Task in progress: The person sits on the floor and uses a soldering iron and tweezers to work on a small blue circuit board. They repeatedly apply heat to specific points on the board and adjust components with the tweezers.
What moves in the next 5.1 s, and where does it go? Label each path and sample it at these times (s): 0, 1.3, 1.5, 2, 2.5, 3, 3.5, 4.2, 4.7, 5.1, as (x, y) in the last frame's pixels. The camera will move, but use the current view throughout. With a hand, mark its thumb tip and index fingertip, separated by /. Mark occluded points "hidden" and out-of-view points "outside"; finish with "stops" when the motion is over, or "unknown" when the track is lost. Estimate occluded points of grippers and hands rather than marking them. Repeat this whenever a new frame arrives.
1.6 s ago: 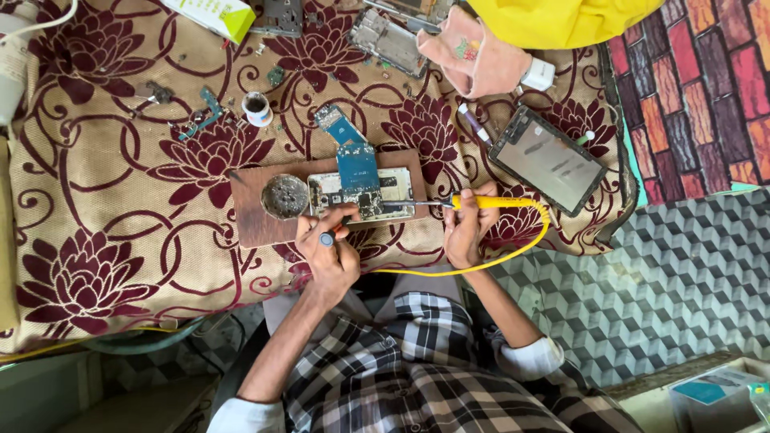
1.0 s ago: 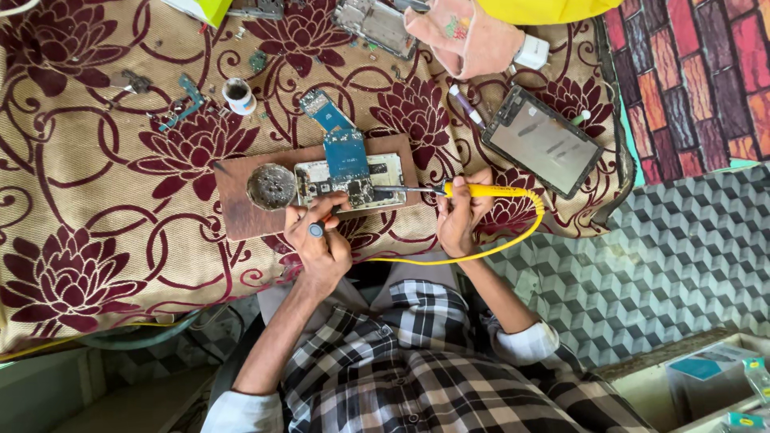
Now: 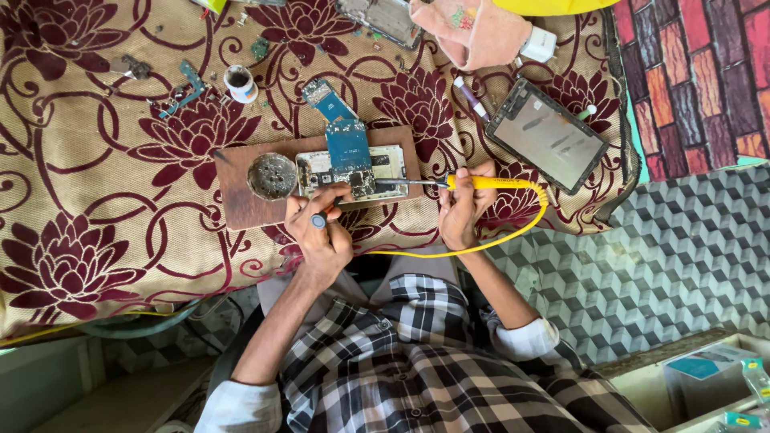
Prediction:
yellow soldering iron: (462, 183) (460, 181) (467, 159) (324, 150) (327, 140) (384, 129) (466, 183) (453, 184) (421, 121) (431, 126)
slim hand tool with blue-grey end: (321, 216) (321, 217) (325, 217) (332, 218) (337, 219) (328, 222) (320, 221) (323, 224) (326, 222) (324, 229)
left hand: (327, 209)/(340, 191) (324, 207)/(338, 197) (327, 211)/(342, 194) (336, 224)/(343, 198) (339, 220)/(344, 203) (332, 222)/(344, 204) (327, 219)/(340, 205) (325, 212)/(337, 206) (331, 223)/(342, 208) (327, 227)/(342, 211)
right hand: (463, 172)/(468, 179) (460, 168)/(463, 180) (471, 146)/(469, 157) (306, 159)/(321, 150) (304, 146)/(327, 145) (378, 135)/(382, 125) (472, 171)/(471, 180) (451, 171)/(449, 184) (398, 142)/(414, 140) (404, 137)/(421, 148)

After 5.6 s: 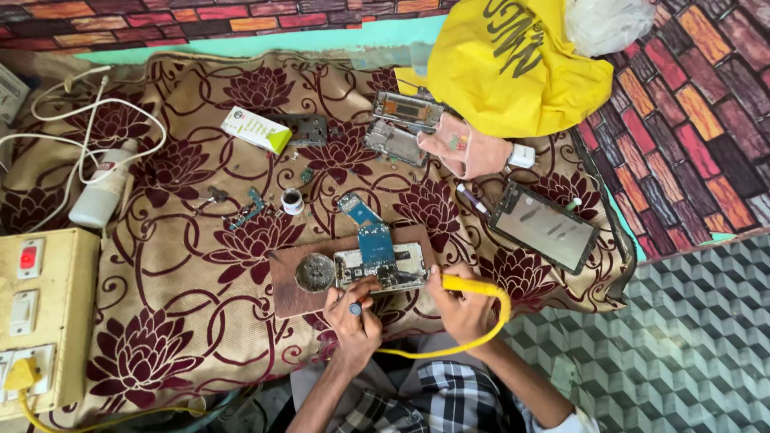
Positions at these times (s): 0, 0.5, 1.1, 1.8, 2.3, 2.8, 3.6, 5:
yellow soldering iron: (450, 283) (437, 236) (428, 245) (438, 243) (461, 243) (470, 247) (473, 266) (473, 261)
right hand: (432, 277)/(442, 285) (417, 241)/(426, 229) (404, 252)/(418, 249) (417, 249)/(429, 247) (447, 237)/(448, 243) (476, 240)/(468, 244) (475, 258)/(479, 260) (478, 251)/(482, 256)

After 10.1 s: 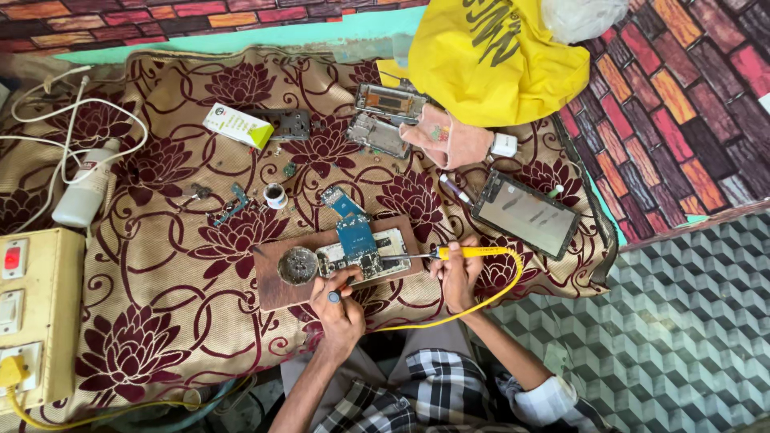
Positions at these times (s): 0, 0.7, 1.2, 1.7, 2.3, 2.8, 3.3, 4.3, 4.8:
yellow soldering iron: (450, 253) (449, 255) (449, 255) (449, 231) (339, 241) (331, 245) (365, 226) (450, 254) (453, 256)
slim hand tool with blue-grey end: (337, 292) (338, 294) (338, 295) (343, 297) (356, 295) (352, 296) (347, 294) (342, 295) (340, 298)
left hand: (341, 293)/(349, 274) (342, 298)/(349, 276) (342, 300)/(351, 276) (344, 298)/(356, 278) (356, 299)/(358, 281) (355, 298)/(356, 289) (349, 297)/(357, 280) stops
right hand: (453, 244)/(456, 252) (455, 244)/(457, 252) (453, 245)/(457, 254) (451, 223)/(448, 230) (325, 246)/(337, 237) (313, 253)/(324, 247) (366, 221)/(365, 224) (454, 247)/(454, 254) (456, 250)/(457, 259)

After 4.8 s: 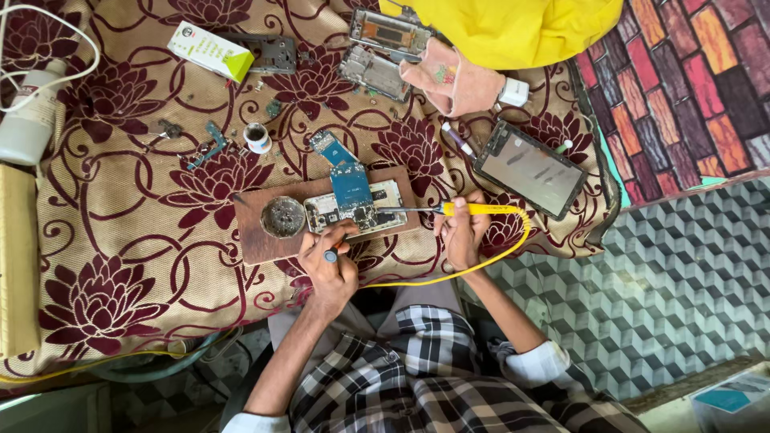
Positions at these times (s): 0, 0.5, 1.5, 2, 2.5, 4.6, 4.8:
yellow soldering iron: (455, 209) (453, 208) (452, 214) (450, 211) (454, 209) (438, 200) (455, 211)
left hand: (337, 251)/(346, 232) (338, 250)/(347, 233) (336, 255)/(347, 224) (337, 252)/(348, 227) (335, 250)/(347, 228) (315, 188)/(350, 173) (322, 212)/(343, 196)
right hand: (459, 202)/(459, 212) (459, 198)/(456, 208) (454, 204)/(456, 214) (455, 203)/(456, 211) (456, 201)/(456, 209) (442, 188)/(442, 188) (451, 197)/(452, 190)

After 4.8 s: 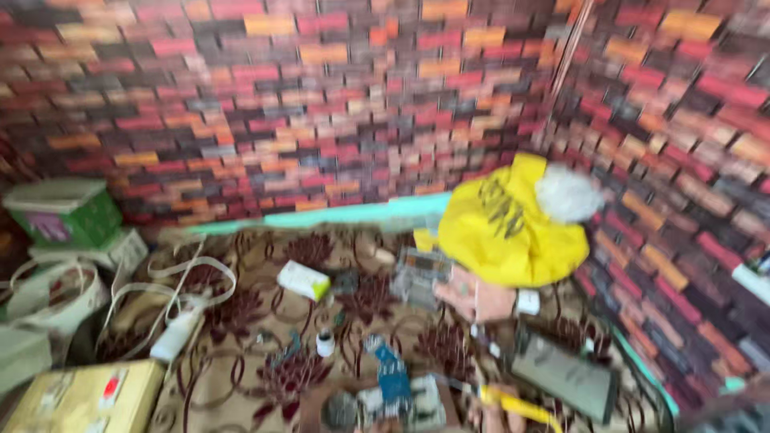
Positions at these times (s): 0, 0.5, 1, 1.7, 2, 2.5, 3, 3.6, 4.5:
yellow soldering iron: (493, 397) (489, 408) (486, 401) (485, 406) (481, 408) (482, 405) (458, 368) (486, 381) (489, 403)
left hand: (371, 400)/(389, 385) outside/(376, 428) outside stops
right hand: (486, 381)/(487, 375) (493, 404)/(484, 402) (491, 400)/(486, 402) (489, 401)/(483, 408) (482, 403)/(479, 404) (480, 397)/(483, 404) (441, 369)/(453, 380) (481, 372)/(480, 377) (489, 396)/(493, 407)

